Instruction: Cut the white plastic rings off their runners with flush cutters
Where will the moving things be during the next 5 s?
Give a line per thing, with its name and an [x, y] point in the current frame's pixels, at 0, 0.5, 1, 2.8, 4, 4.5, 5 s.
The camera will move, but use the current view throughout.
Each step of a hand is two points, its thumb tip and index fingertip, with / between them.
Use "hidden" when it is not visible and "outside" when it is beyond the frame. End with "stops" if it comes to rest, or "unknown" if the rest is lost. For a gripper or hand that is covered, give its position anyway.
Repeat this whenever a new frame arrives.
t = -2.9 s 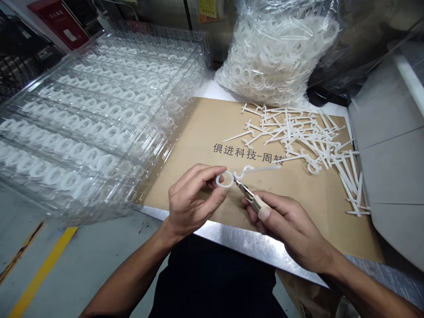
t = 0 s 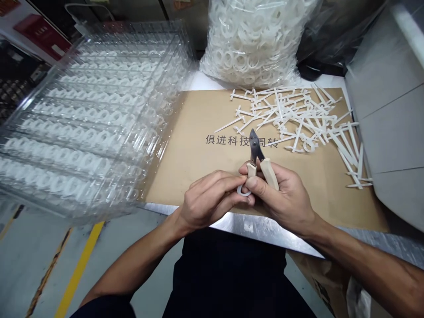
flush cutters with beige handles: [258, 159] [262, 156] [261, 156] hidden [229, 207] [233, 198] [239, 200]
white plastic ring: [243, 189] [234, 181] [229, 178] hidden hidden hidden hidden
white plastic ring: [309, 145] [309, 145] [309, 145] [309, 145] [323, 114] [224, 121] [198, 162]
white plastic runner: hidden hidden hidden hidden [307, 149] [236, 142] [217, 168]
left hand: [251, 199]/[251, 181] [238, 190]/[233, 174] [235, 188]/[227, 172] [99, 31]/[112, 32] [332, 118]/[300, 122] [232, 114]/[223, 119] [199, 152]/[196, 164]
right hand: [244, 177]/[242, 178] [249, 185]/[244, 173] [250, 182]/[244, 171] unknown

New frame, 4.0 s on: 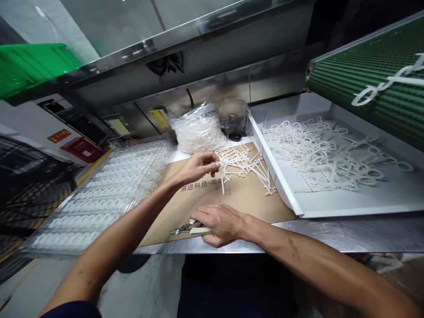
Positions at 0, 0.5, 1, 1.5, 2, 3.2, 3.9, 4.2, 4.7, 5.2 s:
flush cutters with beige handles: [192, 229] [194, 222] [197, 221] [198, 218] [199, 218] [199, 218] [198, 216] [198, 216] [193, 214] [194, 214]
white plastic ring: [218, 164] [186, 176] [176, 204] [170, 211] [168, 212] [178, 206] [180, 203] [181, 206] [174, 205] [175, 208]
white plastic runner: [222, 180] [194, 186] [185, 207] [164, 218] [173, 213] [182, 199] [181, 197] [184, 197] [180, 196] [183, 198]
left hand: [221, 165]/[217, 169] [187, 172]/[188, 175] [174, 198]/[174, 207] [169, 209]/[176, 204] [169, 212]/[168, 209] [180, 208]/[180, 202] [178, 208]/[181, 208] [181, 208]/[180, 203] [174, 208]/[173, 201] [176, 211]/[172, 203]
right hand: [203, 234]/[194, 225] [207, 229]/[193, 221] [208, 226]/[192, 218] [209, 223]/[191, 215] [209, 223]/[192, 215] [209, 224]/[191, 214] [200, 226]/[188, 214] [199, 225]/[188, 215] [194, 220]/[192, 218] [193, 219]/[194, 220]

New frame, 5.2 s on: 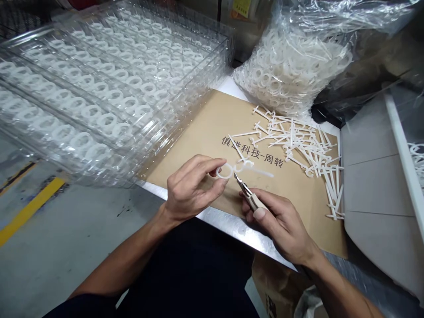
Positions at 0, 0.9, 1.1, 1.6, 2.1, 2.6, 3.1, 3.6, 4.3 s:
flush cutters with beige handles: [249, 195] [250, 195] [250, 195] [250, 194] [250, 190] [250, 188] [249, 189] [250, 189] [258, 186]
white plastic ring: [225, 171] [227, 174] [227, 174] [228, 175] [229, 176] [227, 176] [227, 177] [227, 177] [239, 199]
white plastic runner: [251, 170] [254, 174] [254, 174] [256, 174] [284, 171] stops
left hand: [223, 175]/[227, 163] [227, 178]/[230, 167] [228, 179]/[230, 168] [228, 180]/[230, 169] [229, 181]/[231, 169] [234, 187]/[228, 170] [234, 189]/[227, 171] [234, 188]/[227, 172] [241, 212]/[241, 193]
right hand: [254, 208]/[241, 200] [250, 204]/[243, 205] [251, 204]/[242, 204] [251, 202]/[245, 208] [252, 198]/[245, 210] [255, 196]/[250, 210] [255, 198]/[243, 203] [255, 199]/[243, 203] [243, 208]/[245, 191]

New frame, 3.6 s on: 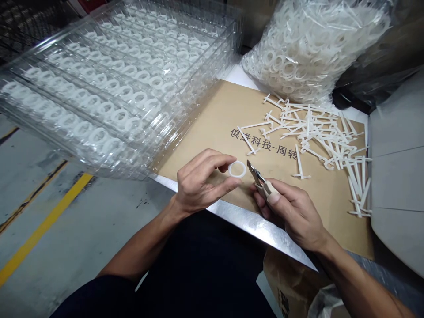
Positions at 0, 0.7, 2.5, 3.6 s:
flush cutters with beige handles: [261, 182] [270, 179] [272, 175] hidden
white plastic ring: [237, 169] [250, 192] hidden hidden
left hand: [245, 180]/[237, 163] [252, 205]/[252, 186] [175, 0]/[177, 7] outside
right hand: [267, 192]/[254, 196] [254, 201]/[257, 184] [273, 183]/[255, 180] [279, 169]/[284, 155]

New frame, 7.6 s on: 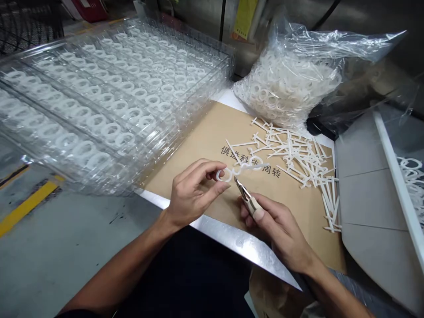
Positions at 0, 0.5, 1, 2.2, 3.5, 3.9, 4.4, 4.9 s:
white plastic ring: [224, 175] [225, 177] [227, 180] [224, 181] [227, 181] stops
white plastic runner with ring: [250, 163] [253, 167] [255, 170] [254, 175] [256, 174] [258, 173] [308, 205] [308, 205]
left hand: [227, 183]/[226, 169] [228, 187]/[226, 172] [229, 191]/[228, 173] [218, 177]/[229, 172] [227, 191]/[228, 175] [229, 191]/[229, 176] stops
right hand: [252, 207]/[242, 215] [252, 207]/[241, 216] [251, 206]/[242, 215] [247, 206]/[244, 220] [250, 206]/[239, 216] [249, 205]/[240, 220] [251, 201]/[254, 223] [250, 201]/[253, 222]

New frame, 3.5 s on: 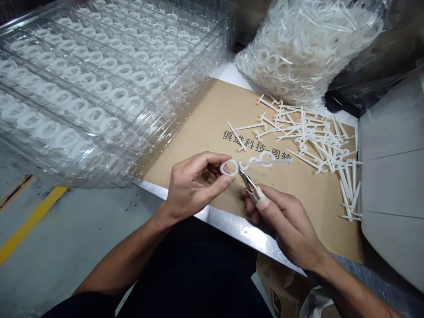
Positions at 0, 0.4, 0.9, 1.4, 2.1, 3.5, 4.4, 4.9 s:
flush cutters with beige handles: [252, 188] [252, 187] [254, 183] [252, 184] [252, 183] [253, 186] [252, 202] [266, 181]
white plastic runner with ring: [263, 160] [266, 159] [324, 192] [324, 192] [324, 192] [324, 192] [306, 129] [284, 54]
left hand: [230, 179]/[230, 161] [233, 179]/[232, 163] [234, 180]/[231, 163] [235, 182]/[232, 164] [232, 180]/[232, 162] [176, 2]/[185, 10] [331, 194]/[320, 194] [284, 97]/[275, 77]
right hand: [256, 195]/[244, 205] [255, 194]/[245, 209] [257, 189]/[262, 213] [256, 190]/[260, 211] [255, 191]/[256, 210] [256, 186]/[251, 209] [249, 211]/[247, 215] [266, 187]/[258, 198]

